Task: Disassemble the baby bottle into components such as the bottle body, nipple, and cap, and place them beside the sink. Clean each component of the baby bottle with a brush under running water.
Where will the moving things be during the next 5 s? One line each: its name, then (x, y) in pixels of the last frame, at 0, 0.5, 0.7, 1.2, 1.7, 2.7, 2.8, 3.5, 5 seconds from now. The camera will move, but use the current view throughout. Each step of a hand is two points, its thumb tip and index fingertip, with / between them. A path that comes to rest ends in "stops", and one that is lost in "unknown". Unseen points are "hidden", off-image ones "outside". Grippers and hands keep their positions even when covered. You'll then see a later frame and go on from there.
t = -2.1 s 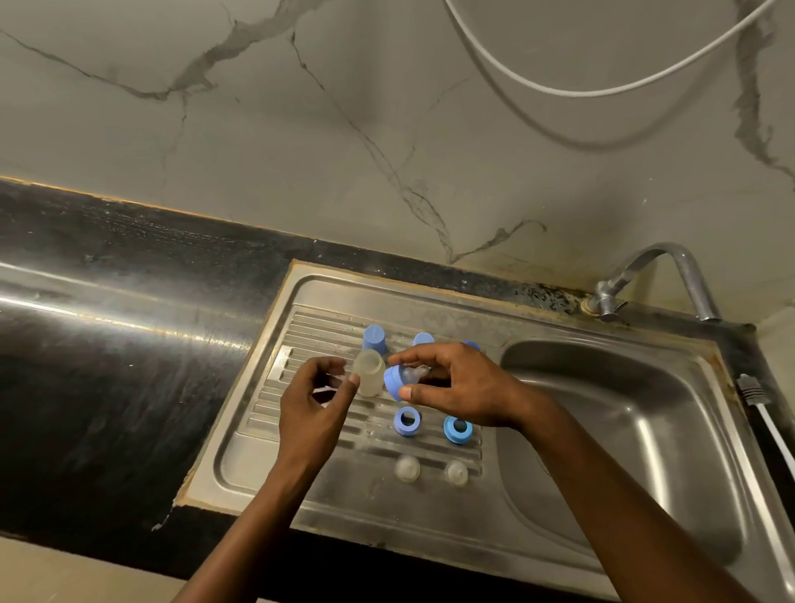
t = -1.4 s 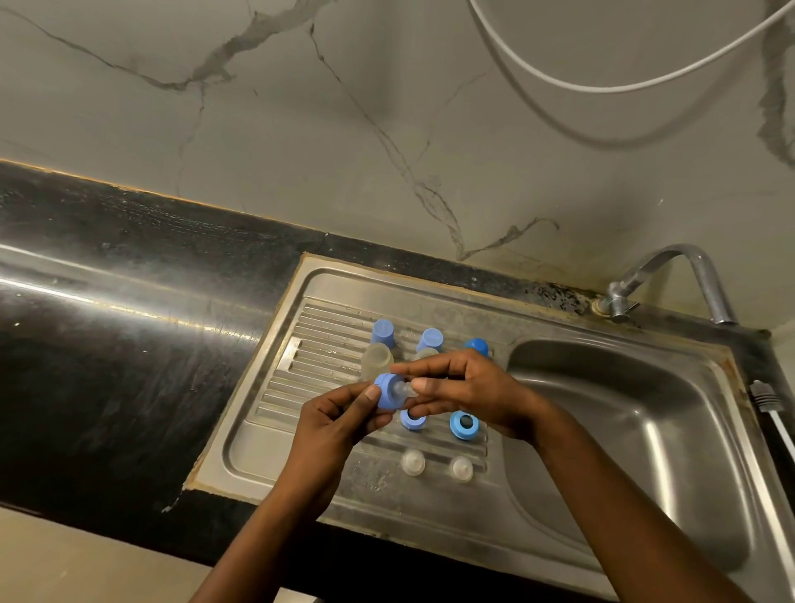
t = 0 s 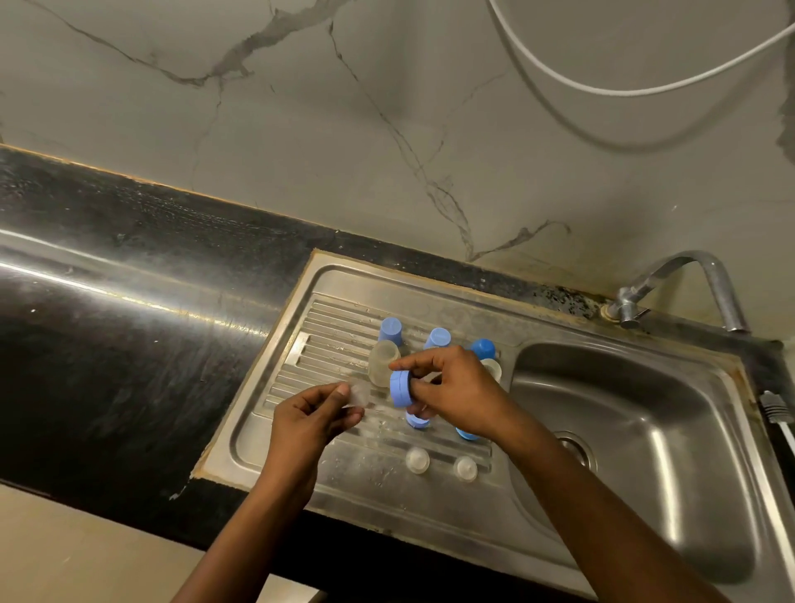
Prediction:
periwinkle screw ring: (400, 388) (367, 408) (367, 408) (371, 413) stops
clear bottle nipple: (356, 395) (332, 439) (343, 437) (357, 447) (362, 454) (370, 455) stops
white and grey bottle brush: (788, 435) (788, 435) (788, 435) (788, 435) (788, 435) (788, 435) (788, 435) (788, 435) outside
chrome faucet handle: (635, 317) (635, 317) (635, 317) (635, 317) (635, 317) (635, 317) (635, 317) (638, 316) (617, 319)
left hand: (342, 389)/(351, 386) (325, 423)/(336, 425) (332, 423)/(343, 427) (346, 433)/(352, 440) (355, 440)/(363, 450) (526, 405)/(530, 420) (570, 403)/(569, 417) (644, 349)/(669, 317) (663, 433)/(667, 427)
right hand: (411, 382)/(395, 363) (390, 410)/(384, 417) (385, 408)/(381, 417) (388, 402)/(381, 404) (394, 425)/(386, 424) (565, 414)/(559, 409) (607, 418)/(600, 413) (745, 431)/(739, 423) outside

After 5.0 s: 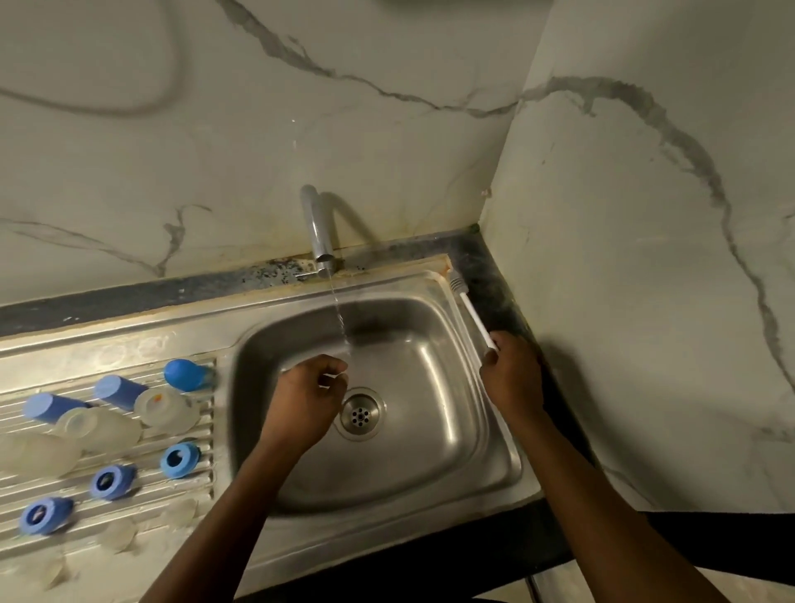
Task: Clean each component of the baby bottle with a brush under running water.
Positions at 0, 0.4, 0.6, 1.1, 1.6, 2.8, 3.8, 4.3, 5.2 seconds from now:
bright blue bottle cap: (185, 374) (185, 374) (189, 372) (198, 365) (260, 354) (310, 327) (327, 296) (332, 292) (325, 306)
white and grey bottle brush: (492, 347) (398, 389) (369, 404) (366, 408) (357, 394) (370, 384) (378, 364) (393, 349) (381, 368)
left hand: (341, 375)/(346, 367) (244, 381)/(248, 370) (206, 356)/(203, 333) (193, 362)/(190, 343) (238, 342)/(250, 336) (293, 306)/(304, 315) (312, 278)/(321, 289) (319, 273)/(322, 285) (310, 286)/(314, 297)
right hand: (492, 355)/(491, 342) (399, 392)/(393, 385) (372, 406)/(365, 400) (361, 405)/(362, 402) (354, 390)/(349, 383) (365, 378)/(357, 393) (368, 349)/(356, 344) (382, 335)/(380, 335) (367, 357)/(352, 332)

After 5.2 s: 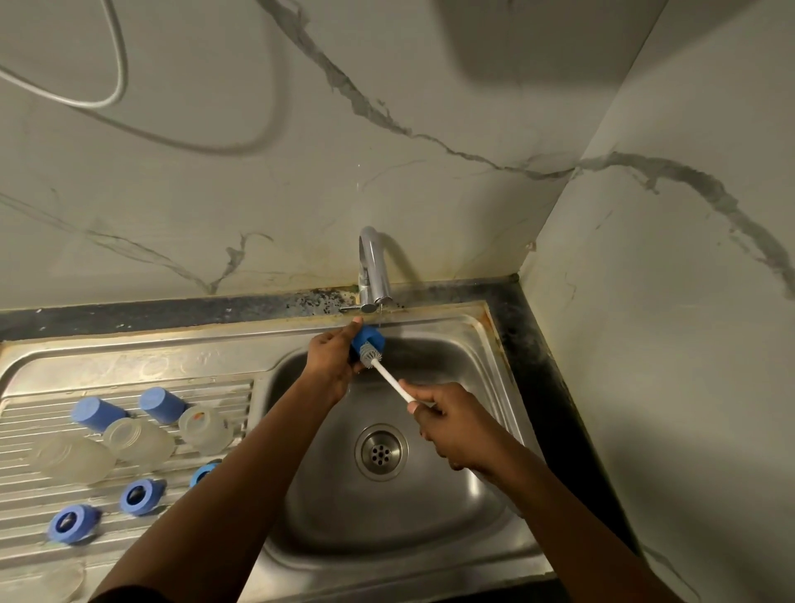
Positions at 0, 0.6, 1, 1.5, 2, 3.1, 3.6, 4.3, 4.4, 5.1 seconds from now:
bright blue bottle cap: (368, 342) (370, 343) (365, 331) (373, 333) (379, 327) (373, 339) (366, 326) (380, 333) (380, 334) (364, 332)
white and grey bottle brush: (429, 415) (431, 424) (461, 412) (431, 391) (437, 388) (432, 410) (433, 410) (441, 397) (438, 392) (428, 414)
left hand: (358, 322)/(359, 332) (361, 323)/(364, 331) (358, 310)/(363, 322) (363, 314)/(372, 320) (368, 310)/(378, 318) (365, 318)/(371, 328) (357, 315)/(363, 322) (373, 319)/(377, 326) (382, 321)/(384, 327) (355, 325)/(360, 326)
right hand: (413, 401)/(399, 374) (417, 406)/(403, 378) (448, 396)/(435, 366) (414, 369)/(411, 340) (424, 369)/(421, 340) (419, 393)/(418, 359) (424, 398)/(423, 364) (429, 382)/(428, 348) (427, 378)/(427, 345) (417, 397)/(418, 364)

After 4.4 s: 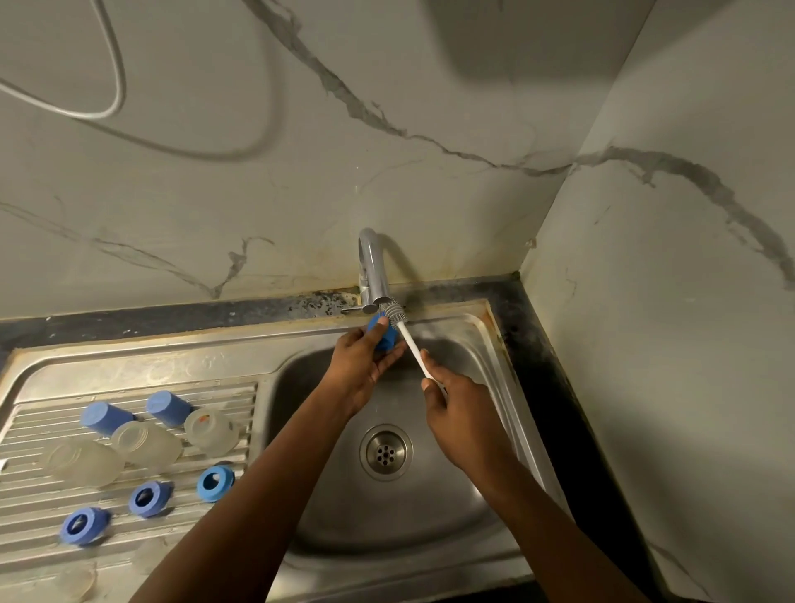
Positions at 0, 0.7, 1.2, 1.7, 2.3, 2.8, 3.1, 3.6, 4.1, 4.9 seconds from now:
bright blue bottle cap: (381, 333) (365, 332) (366, 346) (352, 364) (351, 365) (351, 361) (337, 364) (338, 367) (330, 396) (323, 405)
white and grey bottle brush: (439, 390) (429, 412) (424, 414) (419, 440) (407, 431) (409, 424) (411, 445) (411, 444) (421, 458) (409, 453)
left hand: (383, 321)/(385, 327) (355, 325)/(361, 327) (350, 339)/(363, 347) (349, 349)/(352, 351) (342, 352)/(350, 354) (337, 351)/(350, 354) (323, 354)/(338, 358) (321, 356)/(340, 359) (329, 392)/(323, 378) (329, 416)/(325, 404)
right hand: (428, 376)/(427, 343) (418, 395)/(419, 362) (412, 395)/(413, 363) (406, 426)/(406, 389) (396, 418)/(398, 381) (396, 409)/(395, 373) (398, 433)/(395, 395) (397, 432)/(393, 395) (406, 446)/(399, 413) (398, 450)/(385, 419)

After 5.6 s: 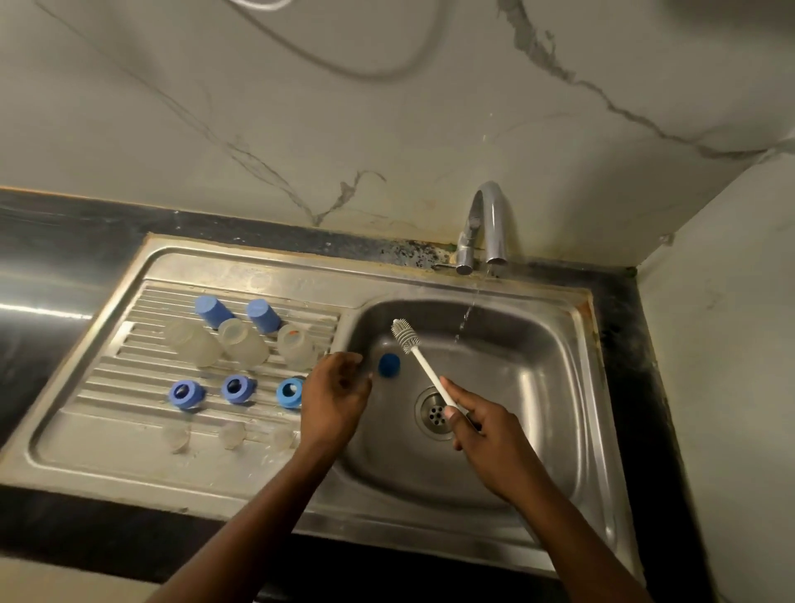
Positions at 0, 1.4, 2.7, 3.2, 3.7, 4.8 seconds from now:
clear printed baby bottle: (297, 347) (394, 340) (402, 328) (381, 310) (394, 321) (391, 324)
white and grey bottle brush: (460, 416) (441, 399) (453, 410) (447, 437) (450, 402) (444, 413)
left hand: (371, 377)/(361, 363) (382, 326)/(398, 317) (382, 315)/(403, 316) (358, 299)/(377, 303) (371, 309)/(392, 313) (379, 316)/(389, 316)
right hand: (447, 408)/(441, 375) (435, 390)/(435, 345) (449, 407)/(446, 361) (440, 428)/(435, 382) (440, 385)/(443, 341) (435, 399)/(437, 352)

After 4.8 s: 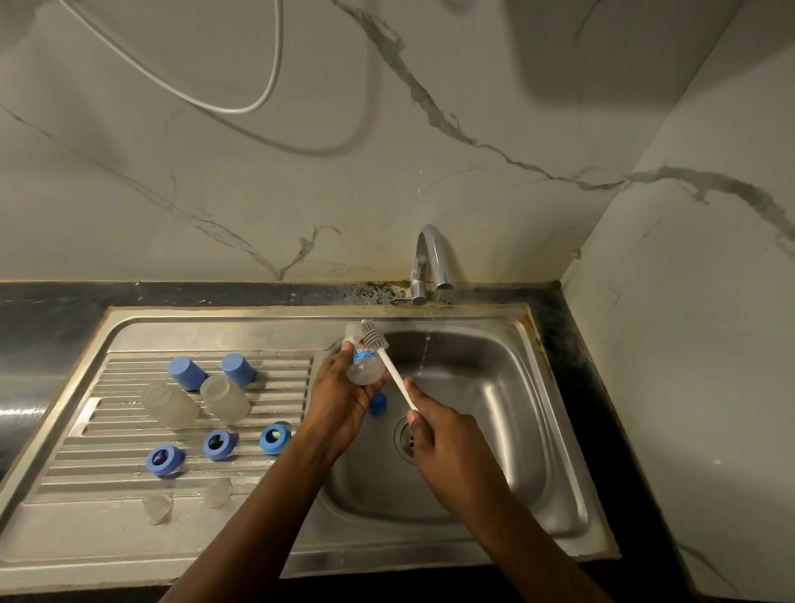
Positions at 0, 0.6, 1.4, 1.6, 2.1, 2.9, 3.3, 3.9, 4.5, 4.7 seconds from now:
clear printed baby bottle: (363, 356) (375, 359) (364, 361) (369, 361) (352, 355) (347, 354) (363, 363) (352, 364) (345, 353) (353, 360)
white and grey bottle brush: (421, 420) (426, 406) (425, 442) (418, 418) (426, 450) (429, 448) (420, 417) (424, 444) stops
left hand: (352, 348)/(360, 348) (357, 354)/(377, 350) (353, 352)/(366, 351) (355, 356)/(370, 352) (336, 355)/(350, 353) (345, 344)/(353, 343) (347, 354)/(362, 352) (350, 349)/(358, 349) (328, 342)/(344, 341) (336, 350)/(354, 352)
right hand: (411, 409)/(407, 368) (417, 396)/(413, 358) (417, 434)/(409, 393) (408, 407)/(405, 365) (416, 440)/(405, 401) (420, 441)/(408, 403) (408, 406)/(403, 367) (413, 438)/(401, 402) stops

